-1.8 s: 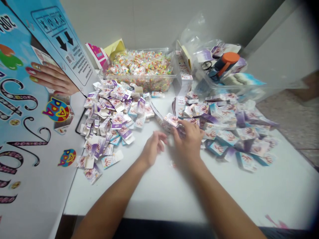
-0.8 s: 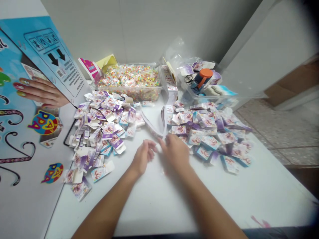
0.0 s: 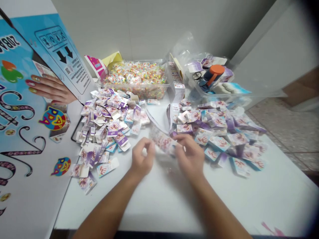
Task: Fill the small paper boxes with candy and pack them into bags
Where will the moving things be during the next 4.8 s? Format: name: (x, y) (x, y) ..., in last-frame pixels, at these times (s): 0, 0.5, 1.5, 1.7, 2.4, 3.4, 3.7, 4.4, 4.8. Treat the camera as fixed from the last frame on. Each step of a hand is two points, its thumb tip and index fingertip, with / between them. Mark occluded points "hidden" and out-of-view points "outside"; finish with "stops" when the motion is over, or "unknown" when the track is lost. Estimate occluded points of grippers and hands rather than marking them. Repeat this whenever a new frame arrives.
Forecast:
nail sticker sheet: (163, 141) (170, 143) (164, 149) (164, 148) (175, 140) (169, 145) (167, 147) (173, 143) (177, 138)
small wrapped candy: (169, 171) (169, 171) (169, 171) (169, 171) (169, 171) hidden hidden hidden (175, 147)
left hand: (152, 143)/(153, 146) (166, 150)/(165, 152) (164, 155)/(164, 156) (161, 154)/(164, 156) (150, 143)/(148, 144) (125, 138)/(126, 131) (146, 144)/(150, 144) (155, 159)/(160, 148) (168, 162)/(158, 154)
right hand: (175, 144)/(177, 152) (180, 136)/(183, 132) (166, 146)/(167, 146) (168, 144)/(168, 144) (175, 144)/(170, 136) (165, 163)/(165, 162) (162, 145)/(163, 149) (173, 142)/(172, 139) (178, 144)/(175, 143)

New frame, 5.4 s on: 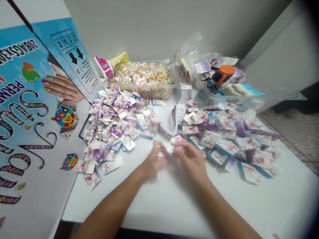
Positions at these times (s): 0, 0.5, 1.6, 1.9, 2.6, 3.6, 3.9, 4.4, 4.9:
small purple and white paper box: (162, 155) (163, 163) (167, 149) (163, 145) (161, 158) stops
left hand: (168, 164)/(165, 152) (174, 169)/(175, 155) (174, 156)/(174, 145) (170, 150)/(168, 140) (162, 146)/(169, 153) (156, 141)/(165, 150) (152, 139)/(165, 151) (154, 140)/(167, 151) (156, 140)/(168, 153)
right hand: (176, 148)/(175, 146) (171, 153)/(168, 148) (178, 146)/(181, 139) (170, 151)/(167, 139) (168, 155)/(164, 151) (165, 156)/(163, 156) (164, 161)/(160, 157) (163, 157)/(165, 161) (164, 158)/(163, 163)

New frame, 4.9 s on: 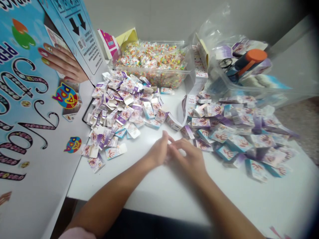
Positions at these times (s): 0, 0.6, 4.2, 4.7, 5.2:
small purple and white paper box: (169, 149) (193, 138) hidden hidden hidden
left hand: (164, 129)/(174, 143) (162, 130)/(175, 141) (177, 137)/(174, 142) (170, 125)/(168, 136) (173, 127)/(173, 132)
right hand: (171, 148)/(170, 152) (201, 139)/(203, 134) (164, 182)/(163, 172) (159, 57)/(168, 54) (153, 64)/(160, 66)

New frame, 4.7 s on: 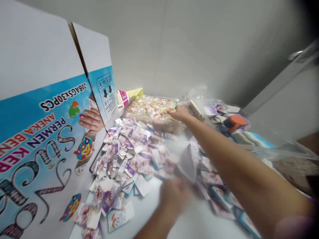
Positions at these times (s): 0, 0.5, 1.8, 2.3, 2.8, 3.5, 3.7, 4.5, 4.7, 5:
handful of wrapped candies: hidden hidden (204, 219) (187, 235) (196, 237) stops
nail sticker sheet: hidden hidden hidden hidden (187, 179) (213, 196) (219, 202) (201, 190) (201, 185) (198, 186)
left hand: (183, 180)/(183, 194) (186, 182)/(187, 188) unknown
right hand: (166, 112)/(172, 110) (160, 114)/(165, 116) (192, 207)/(188, 205) (189, 208)/(185, 201) (187, 178)/(196, 183) (230, 193)/(227, 189) (222, 183)/(220, 179) (217, 187)/(211, 186) (209, 185)/(210, 183) (203, 190)/(197, 181)

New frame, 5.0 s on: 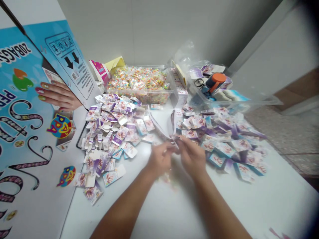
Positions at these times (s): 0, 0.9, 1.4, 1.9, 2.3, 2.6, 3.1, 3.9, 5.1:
nail sticker sheet: (174, 141) (180, 144) (183, 144) (183, 145) (174, 149) (187, 143) (186, 142) (178, 139) hidden
small purple and white paper box: hidden (160, 153) (160, 154) (158, 150) (157, 139) (165, 143) (165, 147) (169, 147) (164, 144)
small wrapped candy: hidden hidden hidden hidden (172, 146) (177, 145) (184, 147) hidden hidden
left hand: (172, 147)/(176, 150) (157, 139)/(152, 140) (160, 147)/(154, 141) (154, 139)/(156, 142) (157, 132)/(156, 131) (162, 133)/(168, 142) (159, 133)/(161, 150) (174, 143)/(172, 149) (164, 141)/(168, 143)
right hand: (177, 143)/(174, 138) (171, 153)/(164, 152) (167, 156)/(165, 154) (165, 152)/(165, 156) (175, 141)/(178, 144) (183, 142)/(186, 138) (189, 147)/(192, 145) (177, 143)/(179, 137) (169, 149)/(165, 146)

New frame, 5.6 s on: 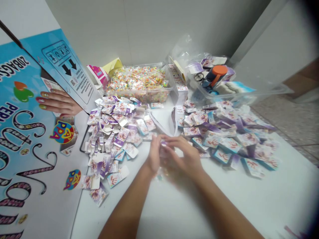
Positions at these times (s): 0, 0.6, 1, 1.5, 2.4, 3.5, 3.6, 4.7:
small purple and white paper box: (164, 147) (164, 149) (164, 149) (165, 148) (169, 143) hidden hidden hidden
nail sticker sheet: hidden hidden hidden hidden hidden (165, 132) (166, 133) (180, 148)
left hand: (154, 134)/(169, 139) (161, 141)/(168, 141) (158, 135)/(169, 141) (165, 143)/(169, 143) (170, 142)/(170, 137) (139, 131)/(150, 134) (139, 131)/(151, 134) (179, 150)/(178, 152)
right hand: (167, 149)/(165, 147) (169, 148)/(166, 145) (169, 146)/(166, 142) (168, 146)/(167, 149) (173, 144)/(169, 139) (171, 137)/(176, 141) (170, 137)/(174, 139) (187, 134)/(190, 129)

